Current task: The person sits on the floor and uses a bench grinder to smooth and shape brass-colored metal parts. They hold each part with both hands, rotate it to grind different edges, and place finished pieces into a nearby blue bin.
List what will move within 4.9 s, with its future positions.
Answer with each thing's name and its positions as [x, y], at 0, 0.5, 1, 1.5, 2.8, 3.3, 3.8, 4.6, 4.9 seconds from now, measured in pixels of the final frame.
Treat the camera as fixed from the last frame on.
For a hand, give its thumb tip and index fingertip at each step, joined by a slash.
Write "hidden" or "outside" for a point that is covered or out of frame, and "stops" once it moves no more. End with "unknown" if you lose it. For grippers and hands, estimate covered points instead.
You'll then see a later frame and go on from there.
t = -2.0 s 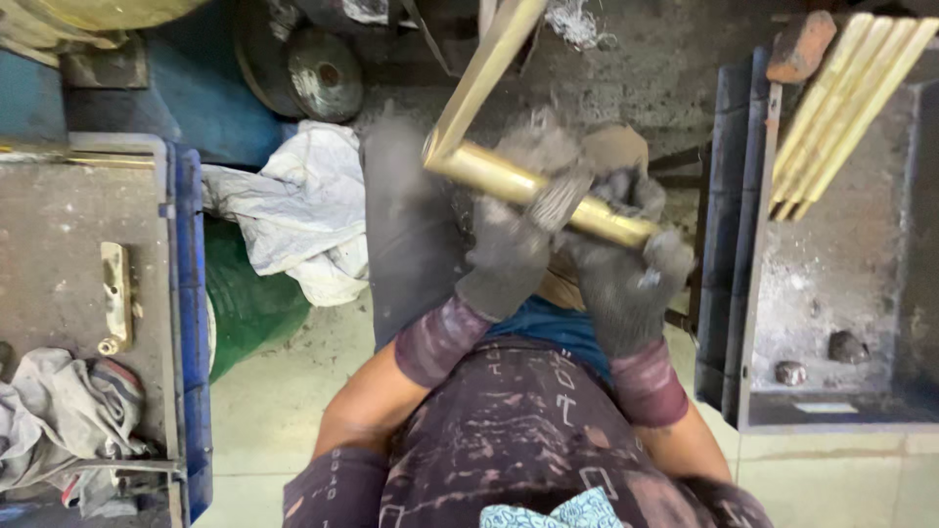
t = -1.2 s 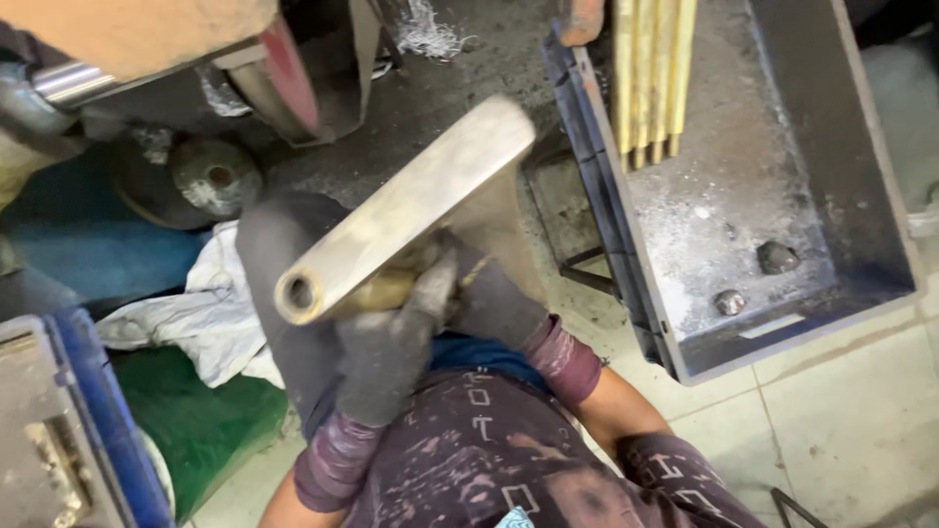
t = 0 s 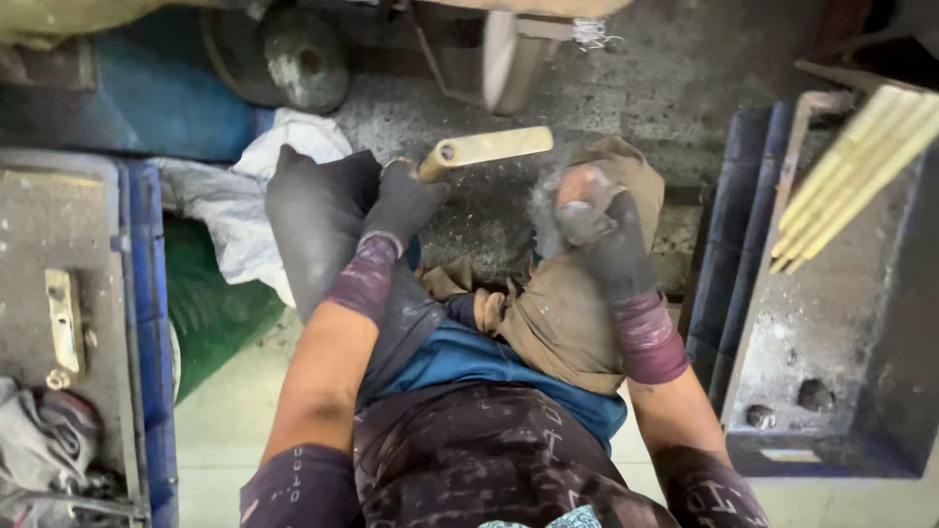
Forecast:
L-shaped brass part: [469, 151] [473, 145] [456, 149] [467, 140] [503, 167] [570, 295] [507, 367] [397, 187] [397, 168]
reddish-brown polishing compound bar: [581, 191] [526, 184] [490, 174] [531, 158] [776, 145] stops
left hand: [445, 184]/[438, 153] [441, 183]/[438, 155] [435, 184]/[430, 158] [440, 176]/[436, 149] [484, 188]/[473, 170] [554, 308]/[557, 280] [476, 337]/[477, 317] [387, 235]/[373, 205] [389, 229]/[374, 199]
right hand: [598, 198]/[574, 185] [520, 211]/[519, 192] [483, 183]/[482, 157] [502, 176]/[501, 173] [912, 352]/[876, 299] [827, 426]/[805, 314] [572, 398]/[582, 346] [451, 185]/[458, 146] [445, 176]/[472, 143]

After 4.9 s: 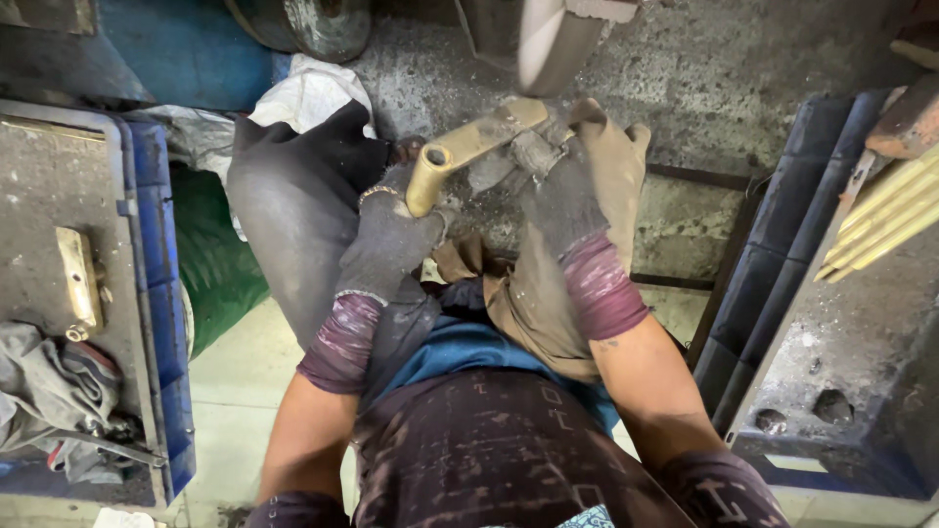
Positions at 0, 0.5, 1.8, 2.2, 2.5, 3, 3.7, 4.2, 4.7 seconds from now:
L-shaped brass part: [461, 145] [469, 123] [461, 113] [463, 109] [478, 105] [472, 103] [465, 106] [477, 100] [542, 143]
left hand: [448, 211]/[433, 176] [458, 194]/[447, 162] [463, 192]/[459, 178] [466, 193]/[462, 182] [473, 193]/[478, 183] [473, 194]/[474, 183] [470, 195]/[477, 185] [474, 185]/[490, 174] [507, 223]/[510, 208]
right hand: [515, 158]/[548, 121] [528, 125]/[524, 113] [515, 117]/[516, 94] [517, 113]/[514, 100] [533, 108]/[532, 87] [528, 108]/[524, 88] [517, 107]/[512, 99] [529, 102]/[527, 83] [586, 182]/[595, 157]

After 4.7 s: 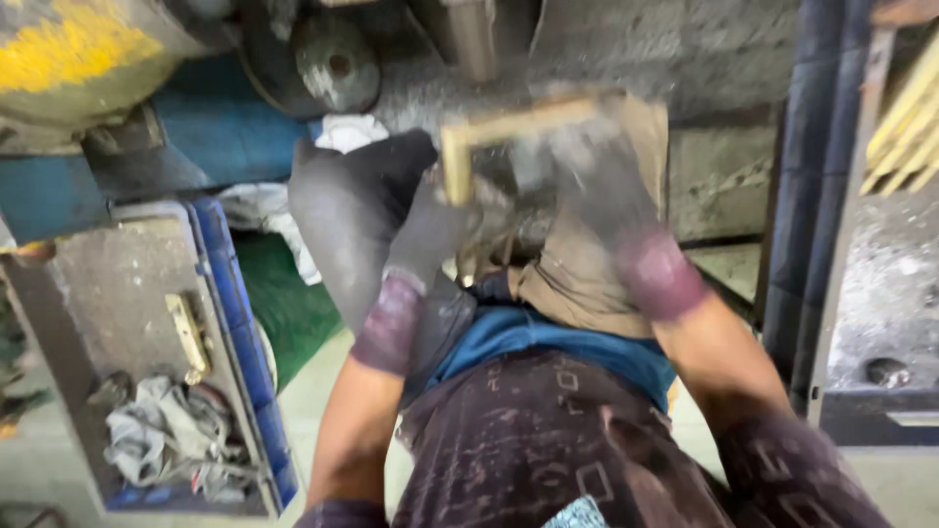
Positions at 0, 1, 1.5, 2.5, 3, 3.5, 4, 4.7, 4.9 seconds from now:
L-shaped brass part: [494, 129] [543, 295] [507, 128] [452, 105] [487, 94] [466, 95] [474, 87] [468, 93] [456, 94]
left hand: [487, 211]/[489, 197] [521, 277]/[520, 255] [497, 171]/[504, 159] [463, 157]/[460, 151] [490, 145]/[477, 148] [468, 147]/[453, 150] [470, 140]/[459, 145] [464, 145]/[452, 149] [462, 145]/[449, 146]
right hand: [540, 154]/[542, 128] [636, 322]/[613, 312] [551, 154]/[544, 143] [505, 124]/[509, 94] [556, 64]/[515, 80] [540, 72]/[523, 75] [523, 76]/[512, 74] [550, 48]/[516, 70] [514, 75]/[499, 80]

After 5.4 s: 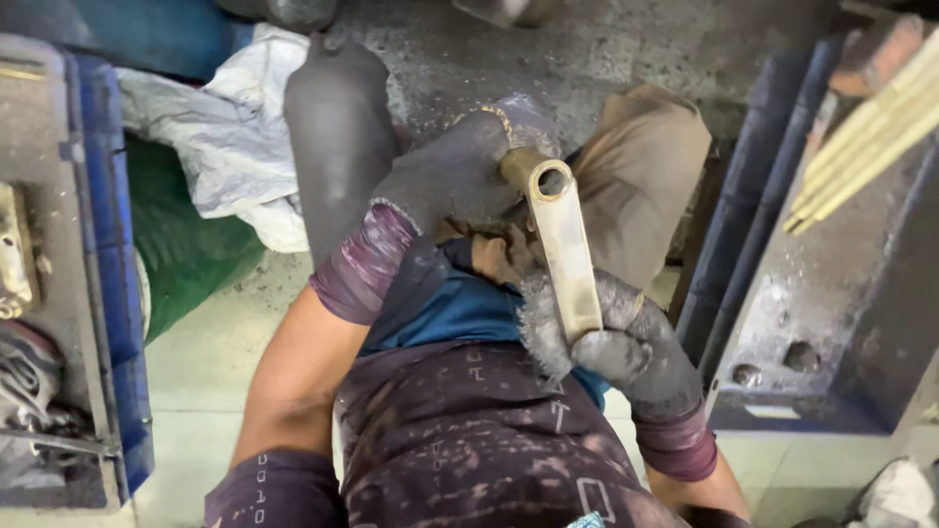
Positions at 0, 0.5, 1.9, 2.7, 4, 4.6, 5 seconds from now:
L-shaped brass part: [559, 227] [639, 338] [492, 56] [479, 163] [467, 70] [477, 59] [500, 65]
reddish-brown polishing compound bar: [876, 56] [876, 56] [876, 56] [876, 56] [473, 92] [587, 20] outside
left hand: [519, 195]/[537, 164] [615, 269]/[639, 251] [476, 106]/[466, 117] [441, 154]/[432, 135] [423, 118]/[416, 83] [450, 97]/[433, 73] [482, 105]/[474, 82]
right hand: [588, 349]/[541, 311] [651, 487]/[602, 423] [562, 45]/[545, 46] [732, 154]/[721, 134] [495, 129]/[493, 104] [579, 53]/[576, 56] [914, 65]/[911, 73]

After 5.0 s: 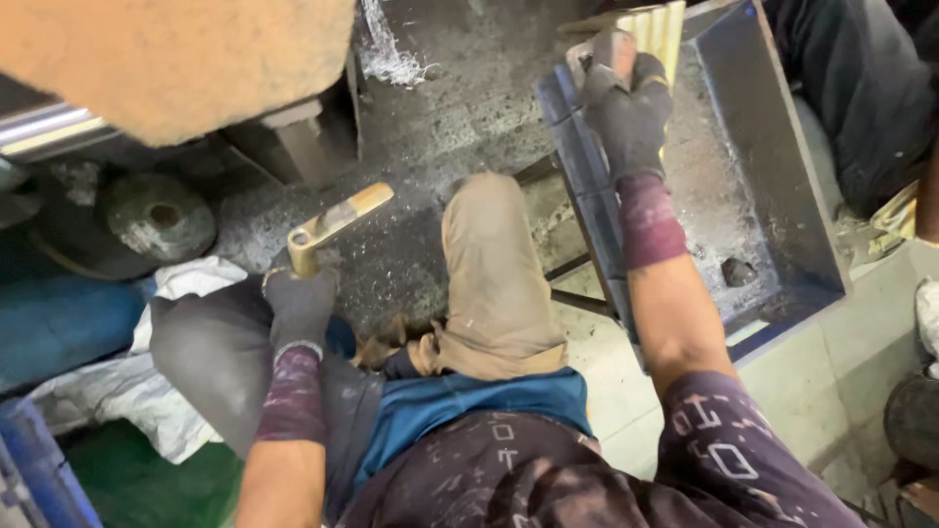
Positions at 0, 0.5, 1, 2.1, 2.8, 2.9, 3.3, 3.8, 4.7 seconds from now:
L-shaped brass part: [327, 223] [322, 240] [294, 255] [348, 275] [273, 364] [315, 343] [471, 173] [393, 255] [370, 193]
reddish-brown polishing compound bar: [616, 59] [547, 38] stops
left hand: [331, 261]/[317, 246] [325, 283]/[316, 275] [322, 293]/[290, 267] [392, 331]/[383, 319] [378, 342]/[363, 322] [419, 338]/[403, 318] [350, 445]/[243, 315] [312, 300]/[298, 265] [305, 219]/[305, 199]
right hand: [598, 65]/[605, 65] [731, 112]/[641, 112] [682, 331]/[681, 293] [499, 291]/[483, 298] [358, 373]/[323, 315] [372, 362]/[338, 326] [441, 270]/[430, 264] [438, 290]/[434, 253] [400, 274]/[396, 248]

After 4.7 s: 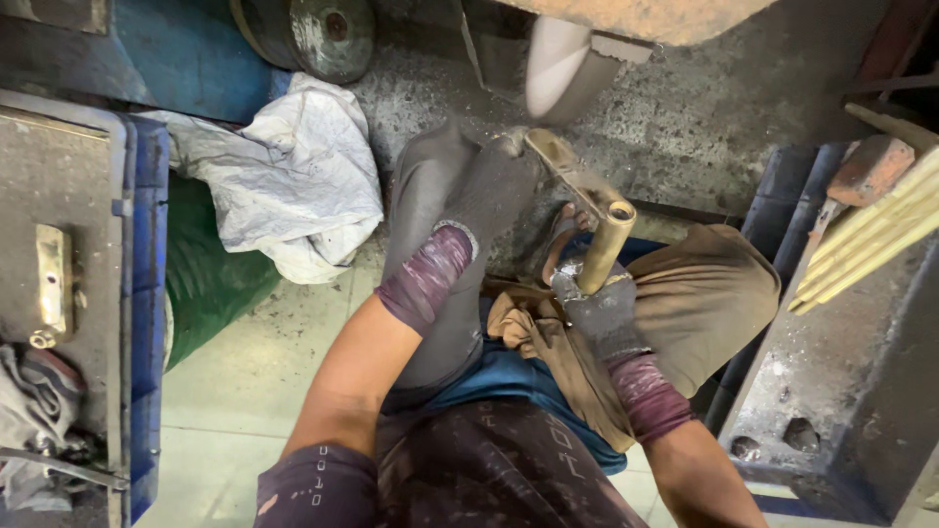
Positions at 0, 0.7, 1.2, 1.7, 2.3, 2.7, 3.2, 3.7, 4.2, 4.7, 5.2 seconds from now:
L-shaped brass part: [594, 194] [584, 185] [561, 176] [601, 188] [584, 181] [566, 179] [600, 184] [598, 183] [594, 176] [571, 159] [624, 416]
left hand: [524, 174]/[537, 156] [514, 158]/[523, 148] [495, 152]/[504, 147] [520, 169]/[520, 158] [517, 168]/[518, 165] [507, 158]/[518, 151] [532, 156]/[538, 154] [535, 160]/[538, 150] [526, 156]/[530, 153] [506, 151]/[508, 153] [644, 395]/[692, 364]
right hand: [558, 276]/[568, 251] [546, 272]/[557, 262] [536, 269]/[546, 262] [548, 279]/[554, 272] [535, 273]/[545, 269] [529, 274]/[539, 267] [542, 278]/[550, 278] [536, 275]/[543, 282] [537, 271]/[542, 270] [534, 269]/[539, 263] [587, 372]/[593, 327]

